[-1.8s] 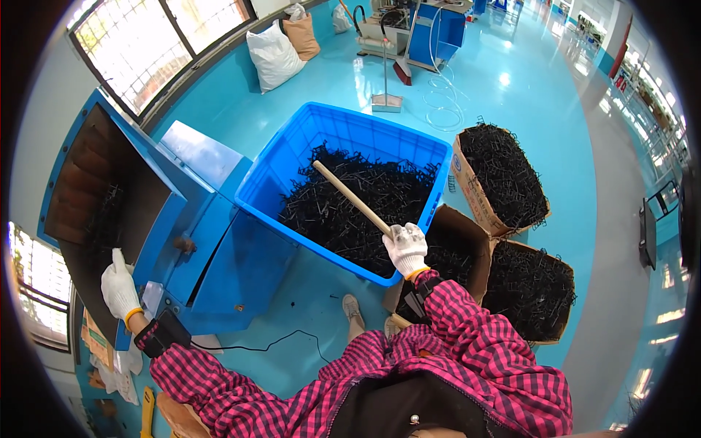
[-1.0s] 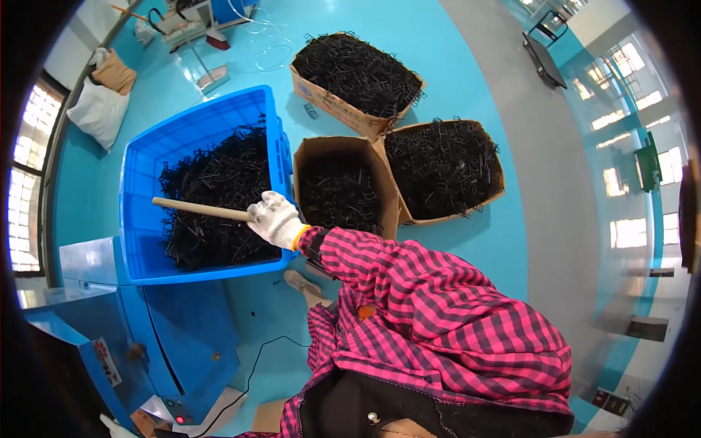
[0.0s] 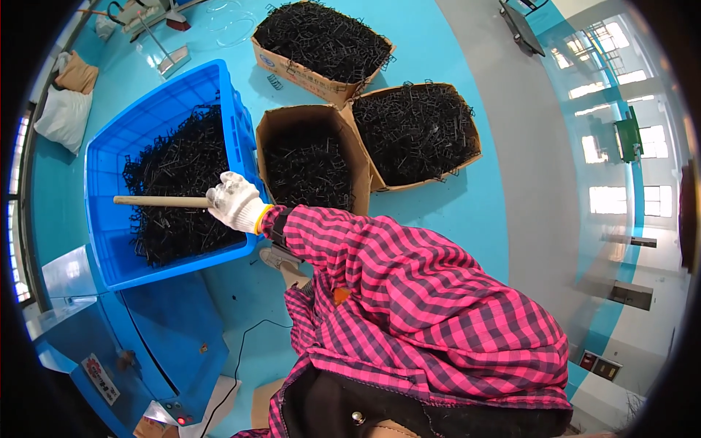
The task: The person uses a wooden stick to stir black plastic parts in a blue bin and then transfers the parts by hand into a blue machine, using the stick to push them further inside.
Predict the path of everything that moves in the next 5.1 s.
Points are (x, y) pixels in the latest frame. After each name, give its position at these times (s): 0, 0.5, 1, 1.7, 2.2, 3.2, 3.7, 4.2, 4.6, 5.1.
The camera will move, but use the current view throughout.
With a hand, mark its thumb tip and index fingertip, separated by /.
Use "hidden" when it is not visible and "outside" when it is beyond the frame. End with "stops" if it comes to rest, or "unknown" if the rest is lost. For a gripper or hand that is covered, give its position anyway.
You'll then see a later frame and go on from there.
wooden stick: (165, 201) (166, 201) (167, 201) (165, 201) (167, 201) (169, 193) (167, 185) stops
right hand: (210, 210)/(213, 201) (211, 209)/(215, 201) (216, 209)/(220, 201) (213, 208)/(218, 199) (217, 208)/(221, 198) (218, 202)/(221, 191) (219, 191)/(225, 179) (215, 185)/(222, 166) stops

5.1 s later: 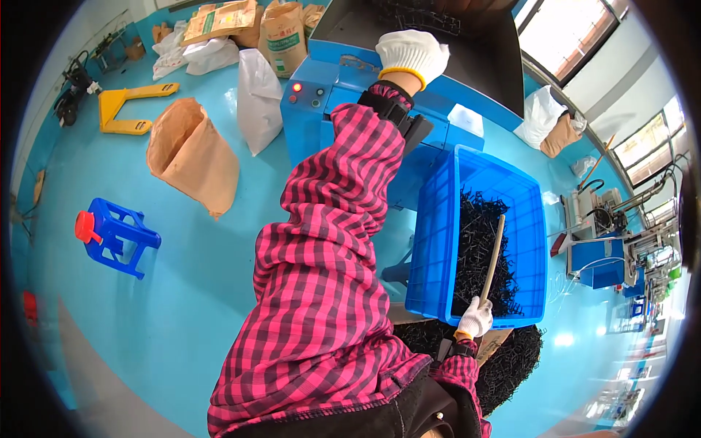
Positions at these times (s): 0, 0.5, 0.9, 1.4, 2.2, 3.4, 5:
left hand: (441, 46)/(422, 53) (444, 45)/(424, 54) (460, 54)/(442, 61) (472, 64)/(458, 71) (479, 70)/(468, 77) (470, 67)/(456, 74) (472, 65)/(453, 74)

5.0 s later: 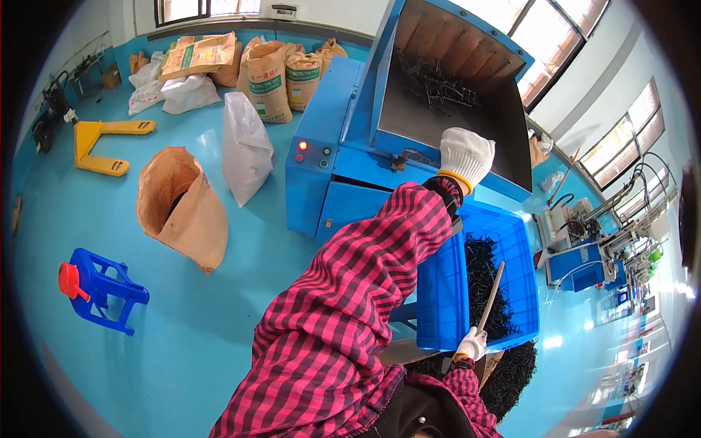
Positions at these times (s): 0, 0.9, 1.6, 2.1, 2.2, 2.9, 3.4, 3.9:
wooden stick: (492, 298) (491, 297) (491, 297) (492, 298) (491, 298) (493, 297) (493, 293) (509, 298)
left hand: (491, 143)/(472, 149) (492, 142)/(470, 149) (493, 142)/(471, 149) (492, 142)/(473, 149) (492, 143)/(472, 149) (493, 143)/(473, 149) (452, 260)/(446, 254) (237, 421)/(235, 414)

